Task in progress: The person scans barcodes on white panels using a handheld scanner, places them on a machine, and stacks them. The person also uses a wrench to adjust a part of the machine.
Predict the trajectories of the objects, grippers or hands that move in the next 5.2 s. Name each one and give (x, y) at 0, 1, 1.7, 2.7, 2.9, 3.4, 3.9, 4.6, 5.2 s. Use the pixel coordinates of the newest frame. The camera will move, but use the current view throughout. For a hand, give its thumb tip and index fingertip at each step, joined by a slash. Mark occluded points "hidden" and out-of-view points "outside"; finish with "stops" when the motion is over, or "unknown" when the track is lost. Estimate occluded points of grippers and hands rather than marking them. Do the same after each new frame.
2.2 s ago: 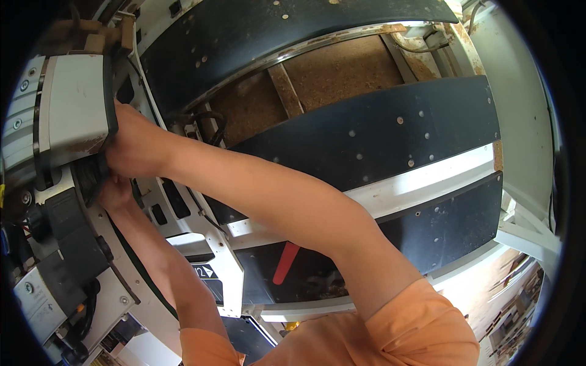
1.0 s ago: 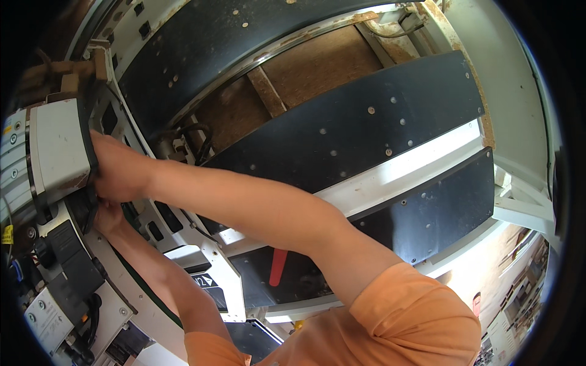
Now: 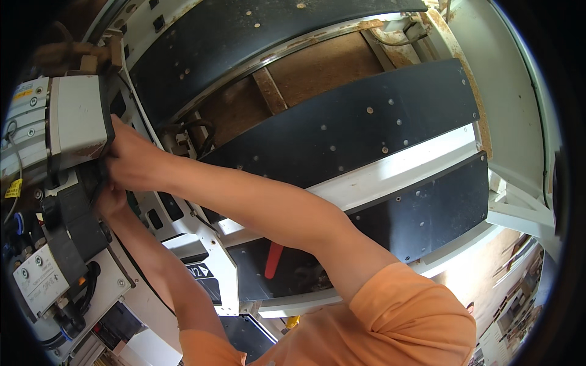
black open-ended wrench: (313, 274) (313, 274) (313, 274) (335, 256) (291, 164) (149, 136) (105, 112) (124, 134) (116, 142)
left hand: (92, 169)/(93, 153) (88, 169)/(92, 150) (103, 152)/(102, 136) (116, 171)/(114, 161) (103, 160)/(99, 144) (99, 163)/(95, 148) (97, 177)/(92, 163) (90, 141)/(91, 132) (103, 152)/(108, 146)
right hand: (111, 160)/(87, 123) (123, 164)/(108, 117) (179, 146)/(153, 118) (384, 247)/(392, 243) (332, 145)/(339, 158) (158, 105)/(179, 131) (130, 61)/(135, 73) (132, 129)/(144, 135) (145, 108)/(148, 111)

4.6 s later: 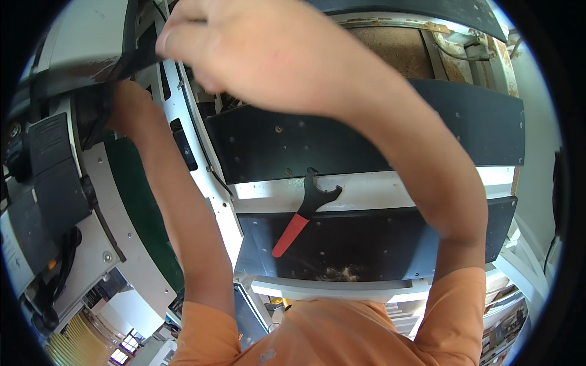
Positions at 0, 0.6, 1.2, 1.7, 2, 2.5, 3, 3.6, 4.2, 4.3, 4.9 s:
red-handled collet wrench: (303, 215) (303, 215) (303, 215) (303, 215) (303, 215) (303, 215) (223, 208) (117, 142) (117, 140) (115, 143) hidden
black open-ended wrench: (149, 52) (133, 58) (144, 43) (137, 60) (142, 46) (136, 28) (112, 43) (111, 44) (109, 43) (110, 48) hidden
left hand: (106, 68)/(110, 59) (120, 83)/(127, 78) (111, 90)/(118, 82) (125, 67)/(128, 66) (124, 74)/(126, 66) (267, 214)/(241, 200) (236, 256)/(235, 246) (119, 188)/(128, 176) (117, 184)/(126, 176) (118, 178)/(129, 172) (128, 144)/(117, 132)
right hand: (162, 49)/(175, 63) (191, 21)/(190, 32) outside (172, 16)/(178, 36) (170, 29)/(183, 32) outside outside outside outside outside (200, 3)/outside

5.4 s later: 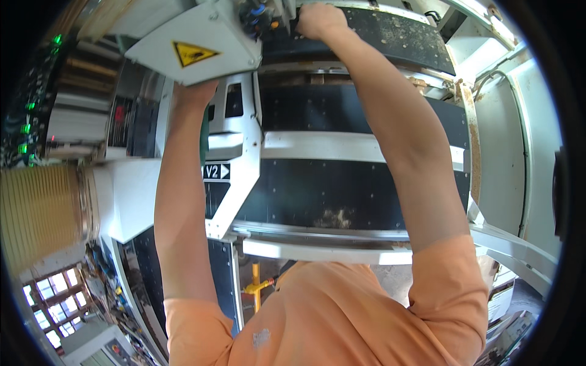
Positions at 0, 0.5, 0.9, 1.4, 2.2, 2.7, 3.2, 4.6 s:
red-handled collet wrench: hidden (261, 91) (237, 249) (194, 316) stops
black open-ended wrench: hidden (318, 45) (274, 249) (195, 323) hidden hidden hidden hidden
yellow air blow gun: (254, 288) (254, 288) (254, 288) (265, 274) (388, 283) (300, 139) (323, 86) (445, 110)
left hand: (215, 67)/(208, 56) (255, 110)/(253, 109) (255, 266)/(266, 267) (204, 320)/(205, 325) (177, 305)/(171, 312) (240, 192)/(235, 200) (231, 194)/(227, 199) (225, 192)/(222, 199)
right hand: (301, 21)/(309, 14) (323, 51)/(329, 50) (277, 258)/(273, 247) (270, 288)/(269, 272) (371, 286)/(376, 280) (296, 166)/(301, 153) (318, 97)/(326, 97) (437, 104)/(433, 107)

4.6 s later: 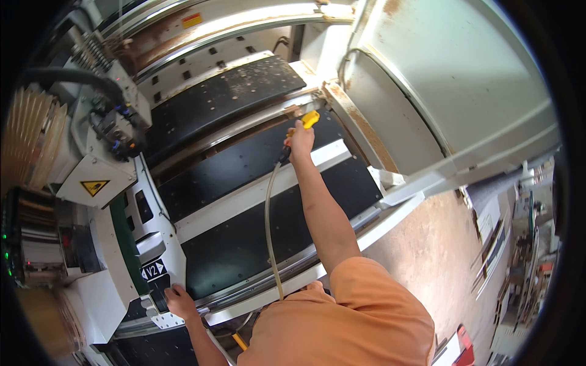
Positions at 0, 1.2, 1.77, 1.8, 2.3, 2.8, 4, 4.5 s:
yellow air blow gun: (309, 120) (209, 190) (251, 359) (250, 361) (226, 314) hidden hidden hidden
left hand: (172, 285)/(174, 292) (219, 339)/(217, 344) outside outside outside outside outside outside
right hand: (298, 120)/(297, 125) (212, 193)/(212, 200) (258, 359)/(263, 352) (260, 363)/(266, 356) (226, 322)/(223, 316) outside outside outside

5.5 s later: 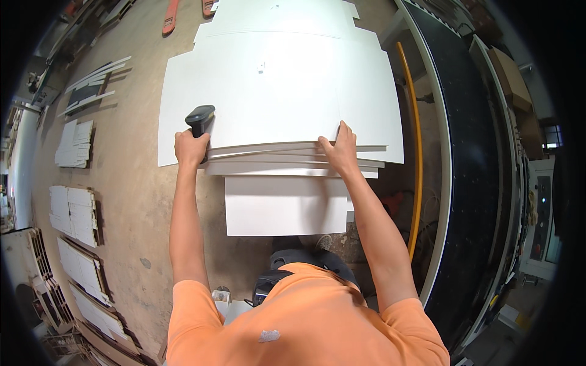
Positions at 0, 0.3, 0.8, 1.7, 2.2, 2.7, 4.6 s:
black handheld barcode scanner: (199, 123) (221, 177) (227, 208) (465, 238) (470, 279) (472, 279) (458, 272)
small white labeled panel: (275, 88) (286, 118) (329, 162) (469, 307) (463, 307) (467, 309) (466, 337)
left hand: (204, 134)/(194, 139) (229, 192)/(220, 191) (232, 215)/(232, 207) (459, 242)/(458, 236) (470, 272)/(471, 268) (471, 273)/(471, 269) (455, 273)/(449, 272)
right hand: (321, 139)/(343, 123) (355, 174)/(375, 168) (382, 191)/(383, 196) (416, 334)/(407, 338) (428, 312)/(434, 318) (428, 312)/(434, 318) (435, 308)/(439, 321)

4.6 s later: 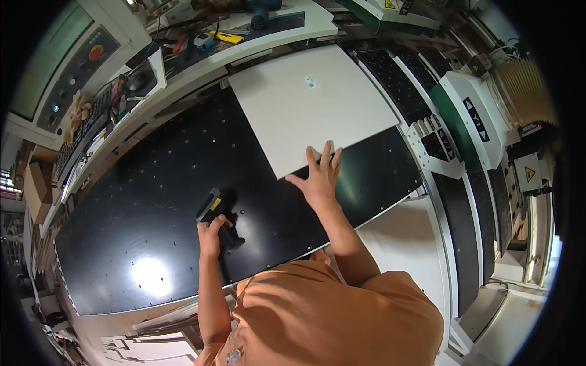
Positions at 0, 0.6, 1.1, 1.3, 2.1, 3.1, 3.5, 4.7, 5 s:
black handheld barcode scanner: (217, 215) (217, 215) (221, 232) (225, 245) (244, 331) outside outside outside outside
small white labeled panel: (310, 102) (344, 90) (345, 98) (345, 104) (366, 128) hidden hidden hidden hidden
left hand: (221, 216)/(227, 222) (220, 219)/(225, 218) (228, 234)/(231, 231) (230, 248)/(231, 241) (257, 333)/(250, 328) outside outside outside outside
right hand: (289, 181)/(309, 151) (327, 157)/(346, 129) (326, 153)/(346, 126) (325, 151)/(345, 125) (283, 198)/(290, 177) (190, 350)/(175, 340) (190, 344)/(174, 331) (210, 350)/(200, 334) (233, 343)/(223, 329)

